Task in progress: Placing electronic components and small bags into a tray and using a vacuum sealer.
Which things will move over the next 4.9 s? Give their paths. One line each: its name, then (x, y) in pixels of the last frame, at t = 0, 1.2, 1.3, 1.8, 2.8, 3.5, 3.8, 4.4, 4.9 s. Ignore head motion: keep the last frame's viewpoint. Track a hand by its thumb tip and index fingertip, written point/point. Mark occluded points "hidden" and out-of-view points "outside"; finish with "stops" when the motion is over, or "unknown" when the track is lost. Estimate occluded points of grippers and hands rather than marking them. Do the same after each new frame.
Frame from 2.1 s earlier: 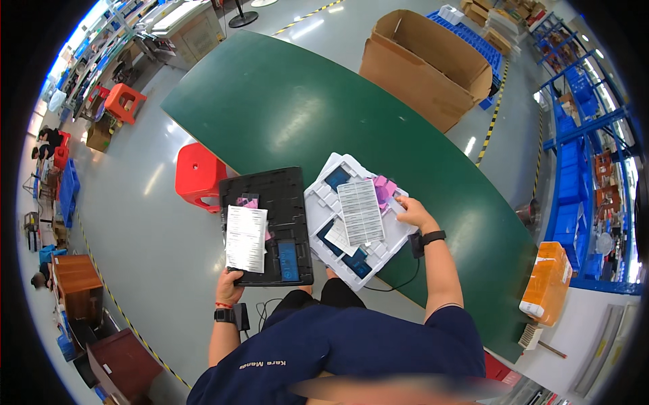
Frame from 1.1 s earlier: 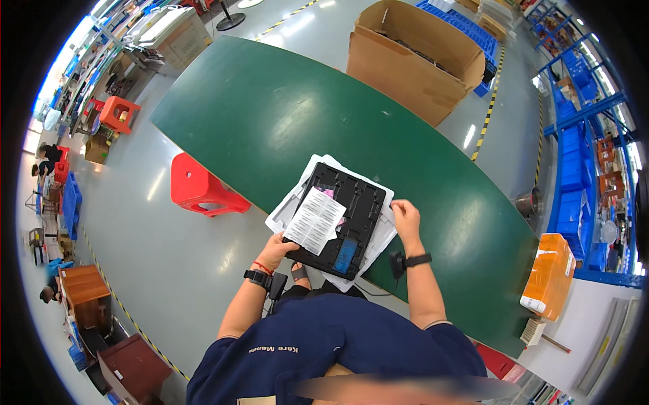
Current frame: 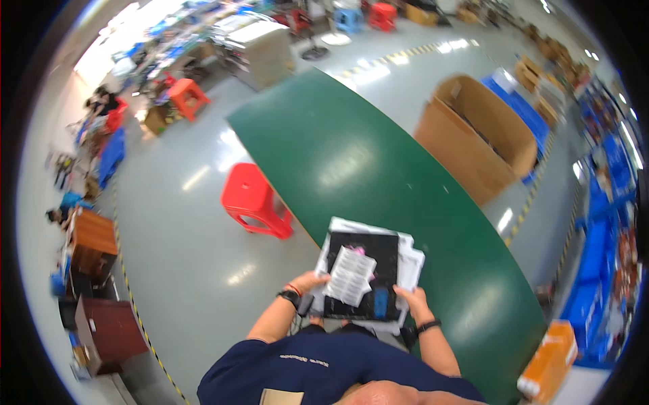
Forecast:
black plastic tray: (361, 275) (233, 226) (211, 211) (180, 157) (196, 84) (197, 62) stops
stack of white plastic trays: (367, 275) (221, 219) (199, 204) (170, 149) (189, 77) (192, 55) stops
white barcode label sheets: (351, 275) (227, 231) (206, 215) (175, 162) (191, 89) (195, 65) stops
bunch of pink and purple adhesive strips: (358, 253) (223, 209) (203, 195) (175, 146) (194, 80) (195, 59) (195, 60) (194, 62) hidden
left hand: (329, 278)/(331, 280) (213, 248)/(221, 247) (193, 231)/(201, 230) (163, 176)/(170, 176) (181, 95)/(185, 97) (185, 71)/(188, 72) (188, 67)/(190, 68) (190, 68)/(192, 69) (191, 66)/(188, 73)
right hand: (396, 290)/(400, 288) (261, 215)/(266, 212) (235, 196)/(240, 193) (197, 141)/(203, 141) (211, 73)/(215, 75) (208, 53)/(211, 55) (209, 50)/(211, 52) (209, 53)/(212, 54) (210, 51)/(216, 50)

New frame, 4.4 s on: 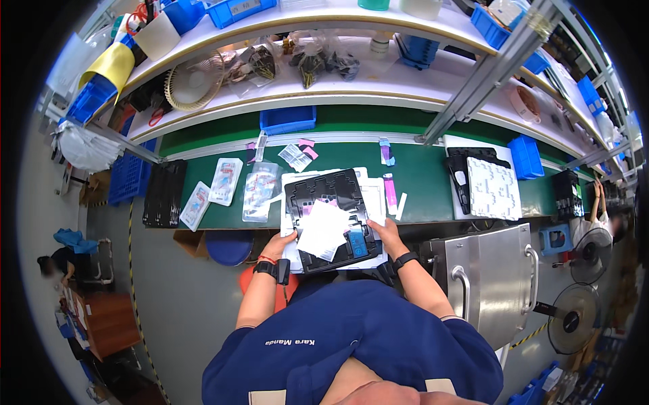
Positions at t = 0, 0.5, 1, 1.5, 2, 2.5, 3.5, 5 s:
black plastic tray: (331, 219) (334, 210) (333, 205) (335, 209) (330, 206) (313, 196) (335, 221) (330, 205)
white barcode label sheets: (323, 229) (325, 214) (327, 211) (326, 214) (322, 209) (297, 184) (352, 206) (351, 213)
bunch of pink and purple adhesive strips: (314, 209) hidden hidden hidden (317, 153) (312, 146) (352, 188) (303, 167)
left hand: (296, 234)/(300, 231) (300, 225)/(286, 230) (321, 220)/(303, 194) (310, 219)/(298, 204) (311, 217)/(302, 206) (284, 185)/(287, 171) (348, 195)/(366, 183) (311, 205)/(305, 196)
right hand: (369, 223)/(371, 221) (374, 219)/(390, 218) (341, 203)/(354, 194) (372, 228)/(384, 220) (365, 227)/(366, 220) (341, 223)/(334, 216) (353, 258)/(360, 275) (363, 214)/(376, 205)

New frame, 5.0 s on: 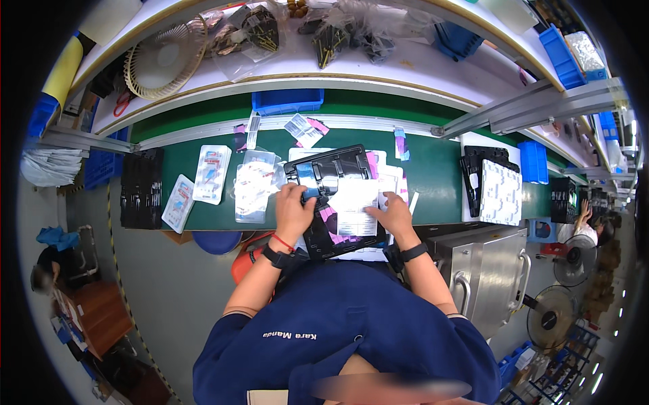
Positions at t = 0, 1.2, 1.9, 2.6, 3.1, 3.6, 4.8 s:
white barcode label sheets: (356, 207) (365, 199) (338, 200) (313, 219) (324, 226) (325, 228) (329, 208)
bunch of pink and purple adhesive strips: (335, 225) (335, 225) (335, 225) (335, 225) (350, 209) (350, 207) (342, 207)
left hand: (313, 200)/(306, 189) (350, 212)/(348, 209) (327, 202)/(329, 191) (303, 221)/(309, 211) (313, 227)/(321, 216) (315, 228)/(322, 218) (321, 209)/(327, 200)
right hand: (369, 210)/(383, 199) (383, 197)/(374, 192) (359, 196)/(361, 193) (351, 222)/(374, 192) (349, 226)/(366, 193) (349, 222)/(364, 190) (342, 212)/(345, 199)

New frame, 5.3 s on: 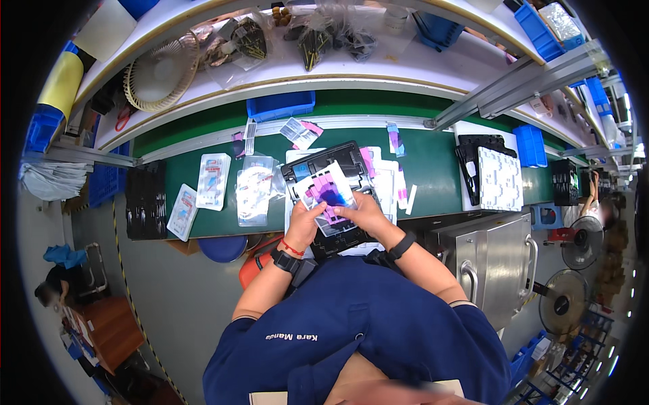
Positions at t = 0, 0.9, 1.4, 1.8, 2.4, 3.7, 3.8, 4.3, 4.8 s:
black plastic tray: (332, 196) (334, 199) (334, 199) (329, 195) (314, 188) (337, 193) stops
white barcode label sheets: (327, 197) (345, 121) (352, 119) stops
bunch of pink and purple adhesive strips: (328, 194) (345, 119) stops
steel vacuum sealer lid: (492, 267) (492, 267) (492, 267) (492, 267) (492, 267) (484, 353) (483, 350) (497, 350) (497, 350)
left hand: (325, 203)/(324, 190) (317, 241)/(317, 226) (310, 221)/(286, 199) (301, 215)/(278, 192) (284, 206)/(263, 182) (447, 283)/(449, 277) (447, 280)/(449, 274) (439, 255)/(441, 249) (433, 248)/(434, 242)
right hand: (337, 209)/(339, 196) (350, 128)/(355, 120) (390, 165)/(400, 162) (383, 235)/(386, 235) (441, 251)/(451, 246) (459, 370)/(452, 378) (457, 369)/(453, 376) (506, 262)/(502, 259) (503, 249)/(500, 246)

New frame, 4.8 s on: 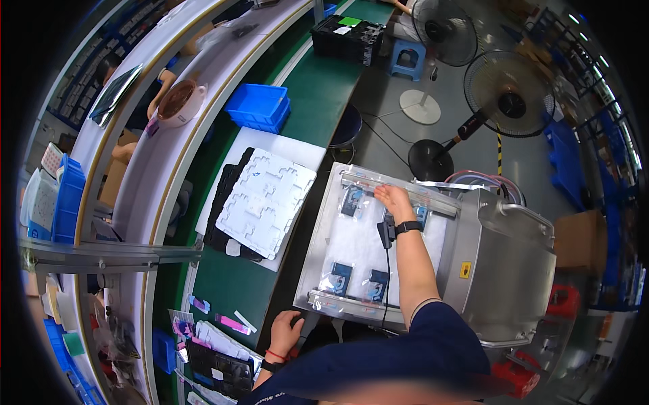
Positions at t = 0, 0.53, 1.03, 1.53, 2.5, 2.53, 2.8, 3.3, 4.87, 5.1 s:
phone battery in clear printed bag: (352, 199) (354, 196) (335, 210) (263, 310) (231, 348) (230, 349) (230, 355) (230, 356) (225, 346) (224, 342)
left hand: (301, 321)/(297, 315) (301, 319)/(298, 313) (305, 320)/(302, 313) (281, 336)/(285, 334) (258, 360)/(264, 356) (258, 361)/(264, 356) (258, 363)/(263, 358) (259, 364)/(264, 365) (253, 356)/(260, 352) (248, 351)/(259, 349)
right hand: (385, 185)/(381, 184) (347, 207)/(371, 194) (346, 214)/(346, 217) (296, 316)/(301, 320) (269, 345)/(276, 350) (269, 346)/(276, 350) (269, 348)/(274, 351) (270, 350)/(274, 353) (265, 341)/(270, 343) (263, 336)/(267, 338)

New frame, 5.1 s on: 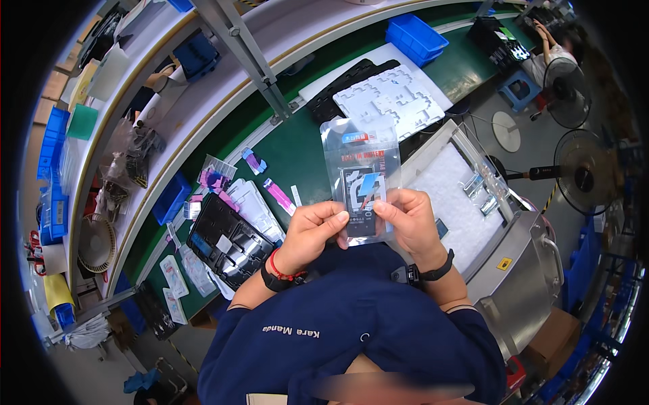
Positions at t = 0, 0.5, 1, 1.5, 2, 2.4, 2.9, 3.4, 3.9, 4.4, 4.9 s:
phone battery in clear printed bag: (362, 182) (390, 171) (371, 170) (363, 170) (326, 160) (334, 166) (328, 168) (327, 170) (322, 165) (296, 159) (303, 161)
purple and blue adhesive strip: (253, 161) (252, 163) (258, 153) (255, 154) (250, 165) (272, 154) (270, 154) (272, 154) (270, 156) (293, 156) (300, 156)
left hand: (342, 216)/(352, 221) (260, 167)/(255, 168) (261, 163)/(252, 164) (264, 158)/(260, 156) (256, 168)/(255, 168) (270, 166)/(267, 163) (270, 165)/(267, 157) (272, 164)/(268, 161) (271, 165)/(268, 164) (296, 168)/(295, 168) (295, 169)/(288, 164)
right hand: (378, 206)/(376, 211) (398, 190)/(395, 192) (381, 187)/(379, 191) (375, 185)/(372, 187) (337, 175)/(338, 178) (344, 181)/(344, 185) (339, 183)/(340, 187) (338, 183)/(338, 187) (329, 179)/(330, 181) (305, 166)/(303, 160) (308, 171)/(310, 161)

